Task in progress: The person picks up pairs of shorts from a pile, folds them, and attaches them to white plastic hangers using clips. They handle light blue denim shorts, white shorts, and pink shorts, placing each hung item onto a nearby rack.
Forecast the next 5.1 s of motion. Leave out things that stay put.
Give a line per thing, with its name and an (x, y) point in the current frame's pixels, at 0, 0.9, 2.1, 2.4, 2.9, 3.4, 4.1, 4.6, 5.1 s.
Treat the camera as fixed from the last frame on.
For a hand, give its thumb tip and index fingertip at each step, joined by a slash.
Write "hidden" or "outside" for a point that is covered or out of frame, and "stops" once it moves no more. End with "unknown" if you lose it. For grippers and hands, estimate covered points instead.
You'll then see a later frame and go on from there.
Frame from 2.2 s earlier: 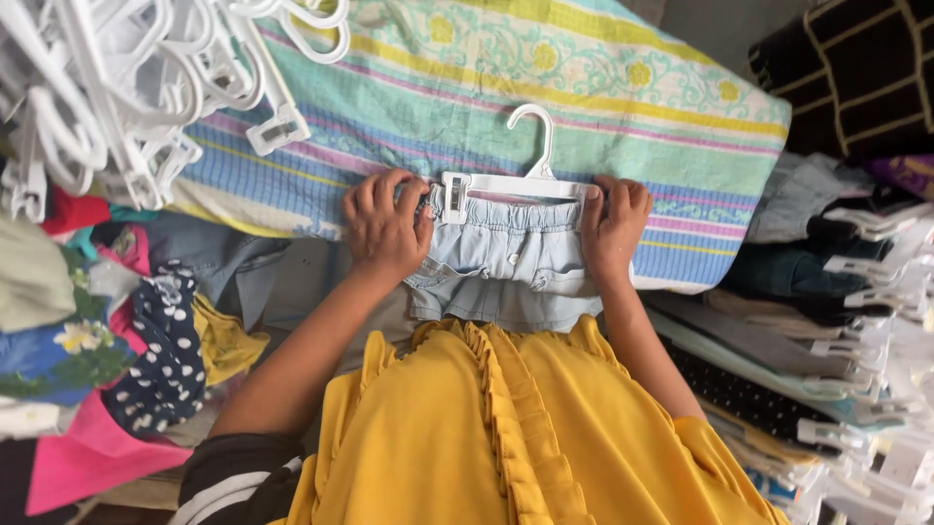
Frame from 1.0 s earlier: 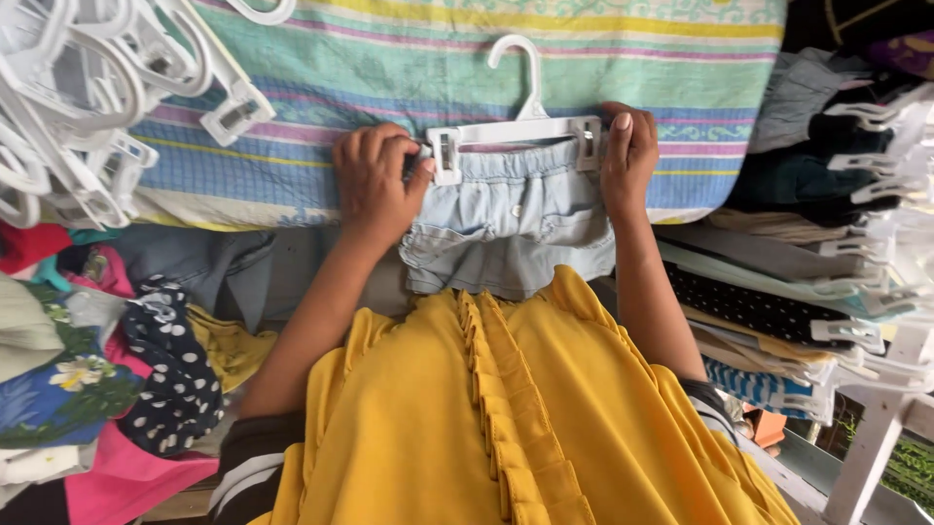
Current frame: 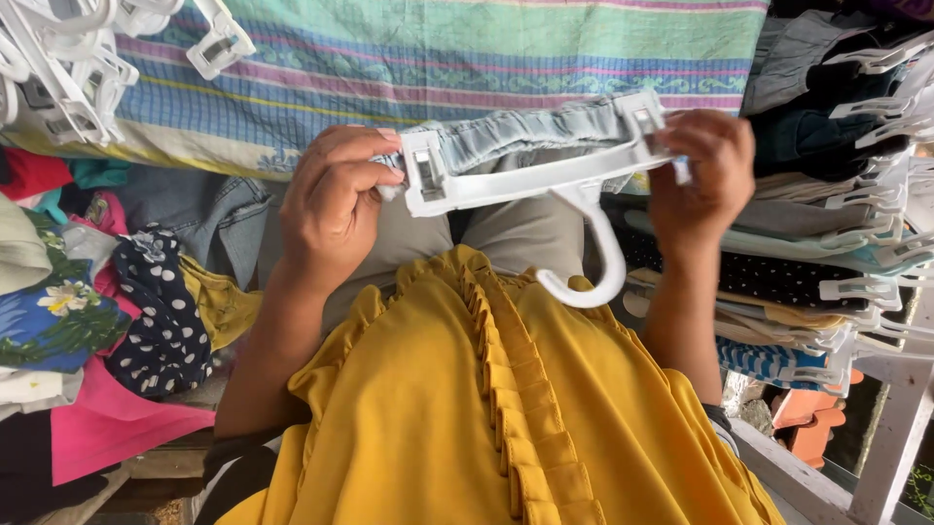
light blue denim shorts: (525, 134) (479, 156) (440, 152) (447, 149) (447, 145) (489, 163) (497, 243) (653, 324) (726, 384)
white plastic clip hanger: (543, 178) (489, 217) (497, 225) (491, 228) (498, 210) (502, 214) (508, 218) (728, 388) (820, 410)
left hand: (385, 157)/(397, 171) (387, 203)/(388, 225) (528, 179)/(518, 184) (530, 175)/(518, 193) (502, 183)/(511, 192) (421, 251)/(406, 211) (398, 203)/(399, 204) (517, 268)/(522, 250) (482, 137)/(485, 127)
right hand: (646, 129)/(655, 136) (571, 205)/(566, 203) (551, 211)/(550, 210) (550, 213)/(549, 206) (551, 206)/(551, 203) (563, 209)/(573, 195) (582, 241)/(583, 222) (820, 468)/(812, 435) unknown

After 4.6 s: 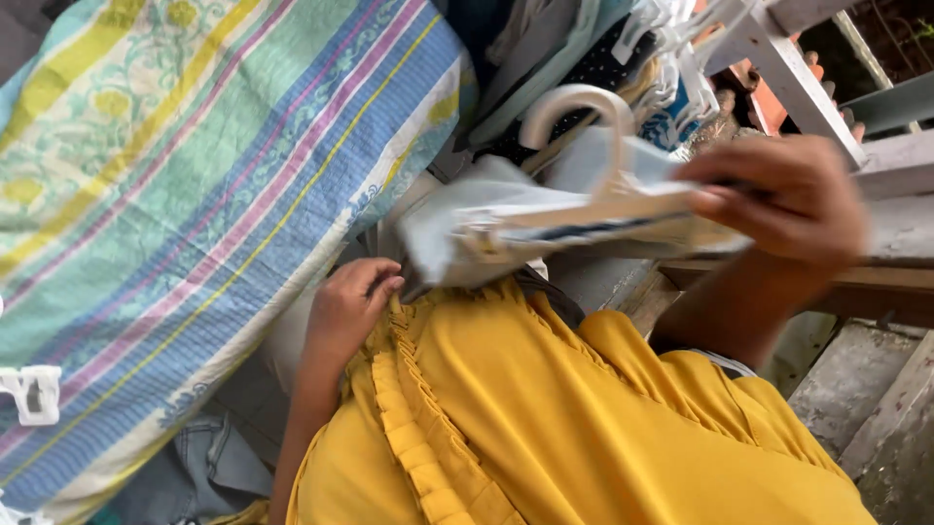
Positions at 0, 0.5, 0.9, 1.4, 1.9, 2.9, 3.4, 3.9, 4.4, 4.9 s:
light blue denim shorts: (504, 219) (642, 177) (707, 157) (608, 190) stops
white plastic clip hanger: (584, 211) (713, 122) (773, 80) hidden hidden hidden hidden hidden hidden hidden
white shorts: hidden hidden hidden hidden hidden hidden hidden outside (170, 401) (261, 313)
left hand: (393, 279)/(383, 263) (268, 222)/(261, 214) (265, 227)/(263, 221) (246, 257)/(240, 249) (224, 298)/(212, 306) outside unknown

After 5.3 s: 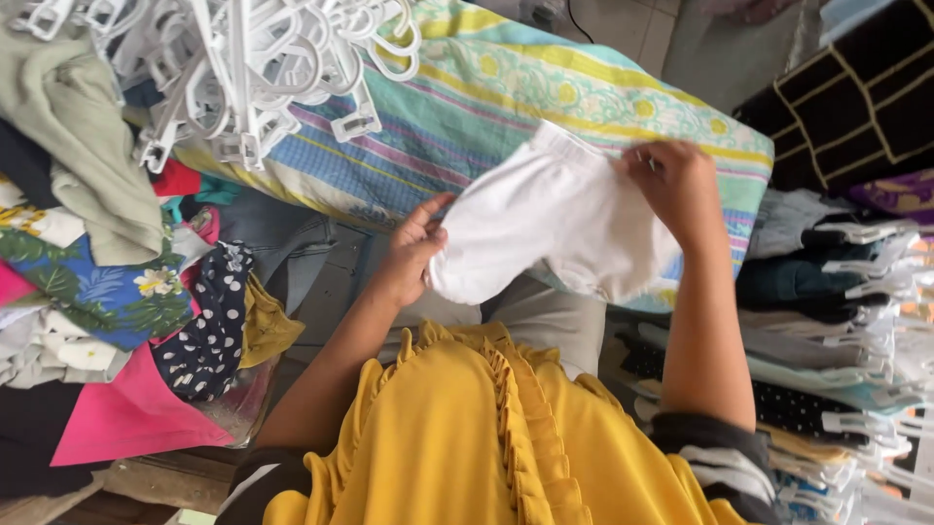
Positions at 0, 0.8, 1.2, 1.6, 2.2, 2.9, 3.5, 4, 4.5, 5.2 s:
white shorts: (552, 216) (534, 216) (534, 223) (525, 226) (503, 215) (495, 243) (514, 281) (530, 229) stops
left hand: (445, 235)/(447, 201) (434, 245)/(435, 224) (446, 254)/(442, 232) (434, 258)/(434, 238) (498, 222)/(492, 197) (494, 265)/(516, 238) (439, 237)/(467, 224) (472, 192)/(477, 189) (500, 222)/(505, 189) (342, 202)/(348, 187)
right hand: (622, 164)/(631, 155) (570, 237)/(611, 210) (614, 269)/(640, 264) (612, 272)/(626, 271) (517, 290)/(506, 261) (533, 244)/(537, 202) (616, 274)/(621, 234) (593, 198)/(605, 175) (585, 207)/(605, 183) (565, 222)/(585, 189)

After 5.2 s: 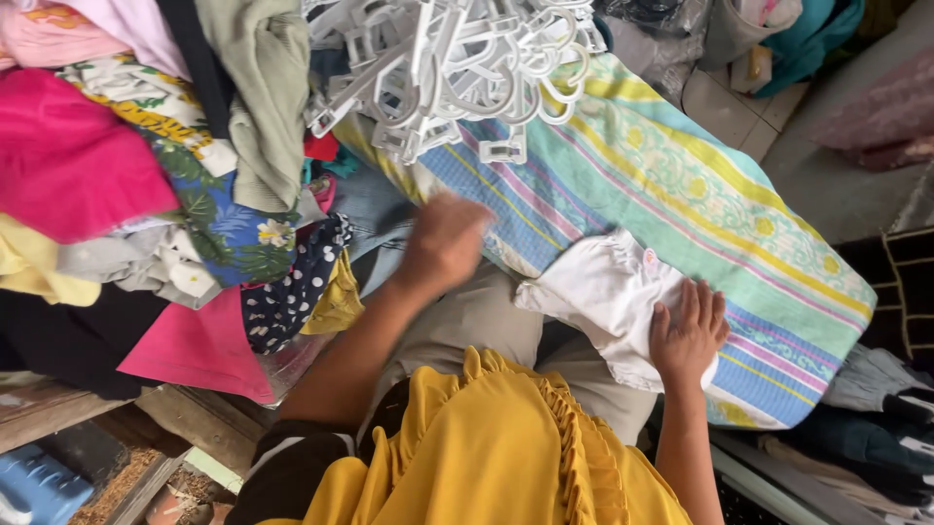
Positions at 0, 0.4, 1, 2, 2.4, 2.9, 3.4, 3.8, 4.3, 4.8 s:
white shorts: (613, 303) (613, 303) (613, 303) (613, 303) (613, 303) (613, 303) (618, 307) (603, 322) (588, 313) (586, 307)
white plastic clip hanger: hidden hidden outside (714, 273) (694, 278) (692, 276) (689, 277) (689, 277) (675, 281) (727, 296)
left hand: (479, 225)/(492, 214) outside outside (649, 359)/(646, 320) (594, 271)/(601, 244) (580, 270)/(589, 241) (569, 269)/(563, 263) (553, 277)/(543, 270) (551, 284)/(543, 273) (543, 275)/(541, 264)
right hand: (656, 307)/(687, 283) (658, 304)/(687, 282) (657, 304)/(686, 283) (655, 327)/(662, 310) (694, 321)/(695, 301) (727, 301)/(730, 281) (717, 352)/(720, 356) (717, 364)/(715, 366) (695, 311)/(698, 308) (658, 249)/(660, 252)

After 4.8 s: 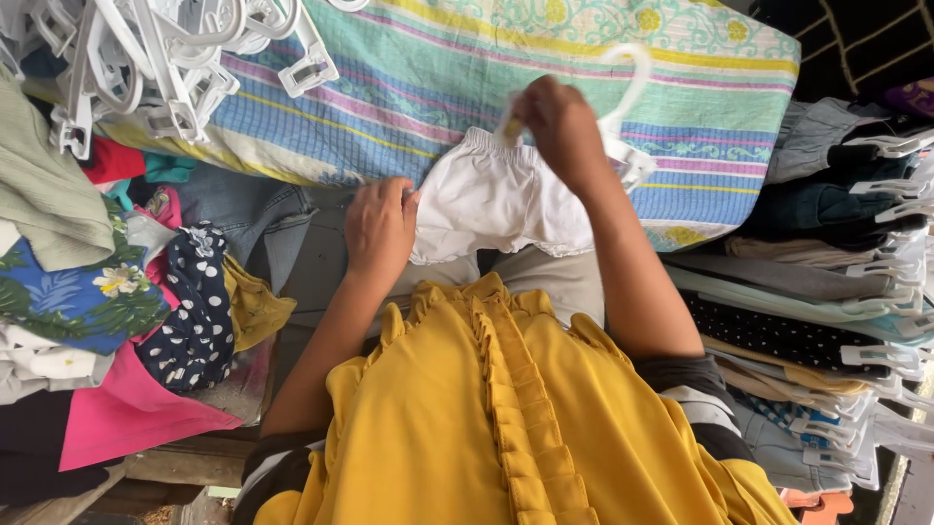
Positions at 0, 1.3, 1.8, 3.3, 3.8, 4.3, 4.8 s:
white shorts: (496, 200) (512, 212) (508, 207) (499, 207) (506, 207) (517, 200) (529, 211)
white plastic clip hanger: (595, 131) (607, 188) (559, 185) (556, 129) (559, 130) (526, 113) (522, 115)
left hand: (417, 194)/(411, 184) (475, 148)/(474, 135) (483, 149)/(473, 142) (463, 162)/(466, 162) (467, 157)/(467, 155) (452, 144)/(453, 134) (594, 113)/(587, 98)
right hand: (519, 109)/(522, 112) (520, 178)/(508, 157) (502, 177)/(491, 159) (482, 144)/(492, 150) (482, 138)/(482, 136) (585, 130)/(576, 116) (600, 159)/(607, 156)

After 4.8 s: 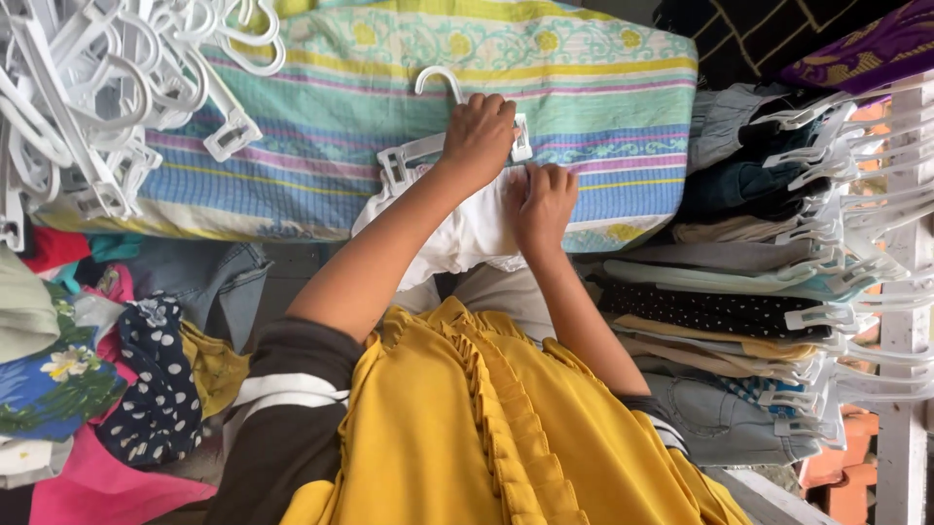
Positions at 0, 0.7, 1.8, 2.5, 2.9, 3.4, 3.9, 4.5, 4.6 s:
white plastic clip hanger: (442, 143) (432, 140) (425, 145) (419, 160) (418, 165) (425, 173) (461, 185) (492, 183) (485, 167)
left hand: (513, 131)/(504, 118) (510, 118)/(515, 104) (499, 115)/(494, 119) (499, 127)/(502, 129) (500, 129)/(502, 124) (501, 136)/(504, 135) (466, 159)/(473, 124) (397, 224)/(397, 235) (398, 207)/(394, 217)
right hand: (522, 172)/(528, 168) (525, 184)/(527, 180) (529, 174)/(528, 170) (521, 155)/(524, 154) (517, 149)/(512, 148) (523, 159)/(513, 151) (514, 182)/(514, 179) (579, 190)/(576, 192) (570, 181)/(571, 183)

